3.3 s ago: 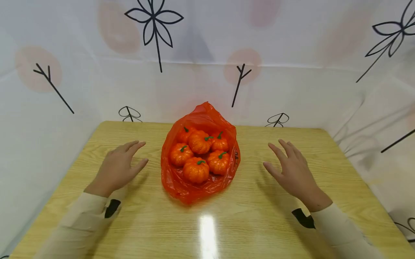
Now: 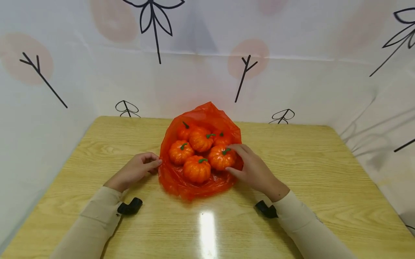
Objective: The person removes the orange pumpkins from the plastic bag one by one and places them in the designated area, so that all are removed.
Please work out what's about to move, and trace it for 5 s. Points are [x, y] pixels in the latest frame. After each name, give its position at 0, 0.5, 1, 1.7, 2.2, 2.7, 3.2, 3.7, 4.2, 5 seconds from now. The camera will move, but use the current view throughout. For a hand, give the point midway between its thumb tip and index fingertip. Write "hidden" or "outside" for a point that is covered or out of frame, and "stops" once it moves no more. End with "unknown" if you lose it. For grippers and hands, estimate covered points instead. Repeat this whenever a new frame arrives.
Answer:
small orange pumpkin: [222, 158] [224, 152] [228, 146] [238, 138] [245, 135] [255, 129] [261, 131] [262, 134] [260, 139] [258, 142]
right hand: [232, 160] [235, 156] [239, 149] [249, 141] [257, 136] [267, 132] [272, 131] [273, 134] [271, 140] [269, 141]

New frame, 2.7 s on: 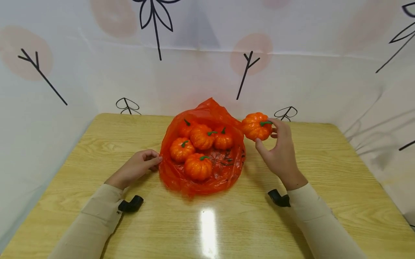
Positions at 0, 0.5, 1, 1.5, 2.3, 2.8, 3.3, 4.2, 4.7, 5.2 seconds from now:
small orange pumpkin: [257, 127] [264, 128] [265, 132] [263, 137] [260, 140] stops
right hand: [269, 129] [274, 129] [275, 132] [273, 137] [271, 139] [272, 135] [251, 141] [208, 166] [208, 170] [209, 171]

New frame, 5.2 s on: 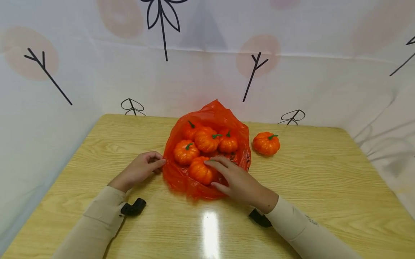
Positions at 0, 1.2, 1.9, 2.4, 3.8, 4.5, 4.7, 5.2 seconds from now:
small orange pumpkin: [203, 170] [206, 171] [212, 167] [220, 162] [254, 141] [273, 131] [278, 130] [288, 129]
right hand: [214, 175] [215, 176] [222, 172] [231, 167] [266, 147] [284, 138] [289, 136] [299, 134]

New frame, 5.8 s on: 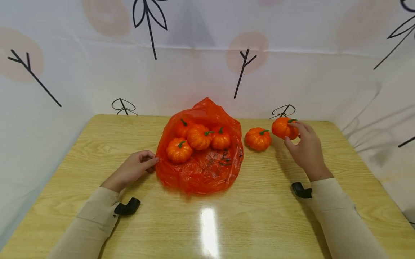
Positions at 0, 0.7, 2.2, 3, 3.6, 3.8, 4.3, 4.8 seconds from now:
small orange pumpkin: [285, 128] [284, 136] stops
right hand: [294, 131] [293, 138] [288, 134] [258, 137] [232, 136] [224, 134] [207, 128] [202, 129]

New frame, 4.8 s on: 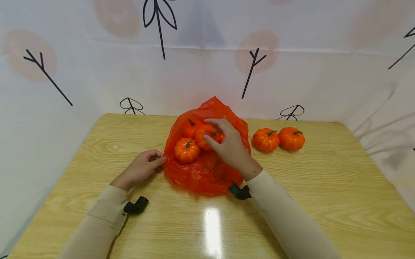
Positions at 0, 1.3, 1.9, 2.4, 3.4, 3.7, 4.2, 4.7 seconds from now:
small orange pumpkin: [206, 137] [206, 137] [206, 139] [206, 141] [226, 146] [236, 147] [253, 147] [265, 148]
right hand: [210, 129] [210, 138] [210, 140] [211, 141] [231, 150] [242, 150] [259, 149] [269, 149]

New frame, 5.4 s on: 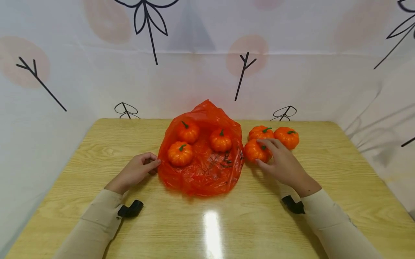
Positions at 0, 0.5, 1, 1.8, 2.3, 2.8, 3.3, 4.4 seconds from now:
right hand: [264, 152] [266, 152] [264, 153] [262, 144] [248, 140] [231, 137] [214, 134] [186, 149]

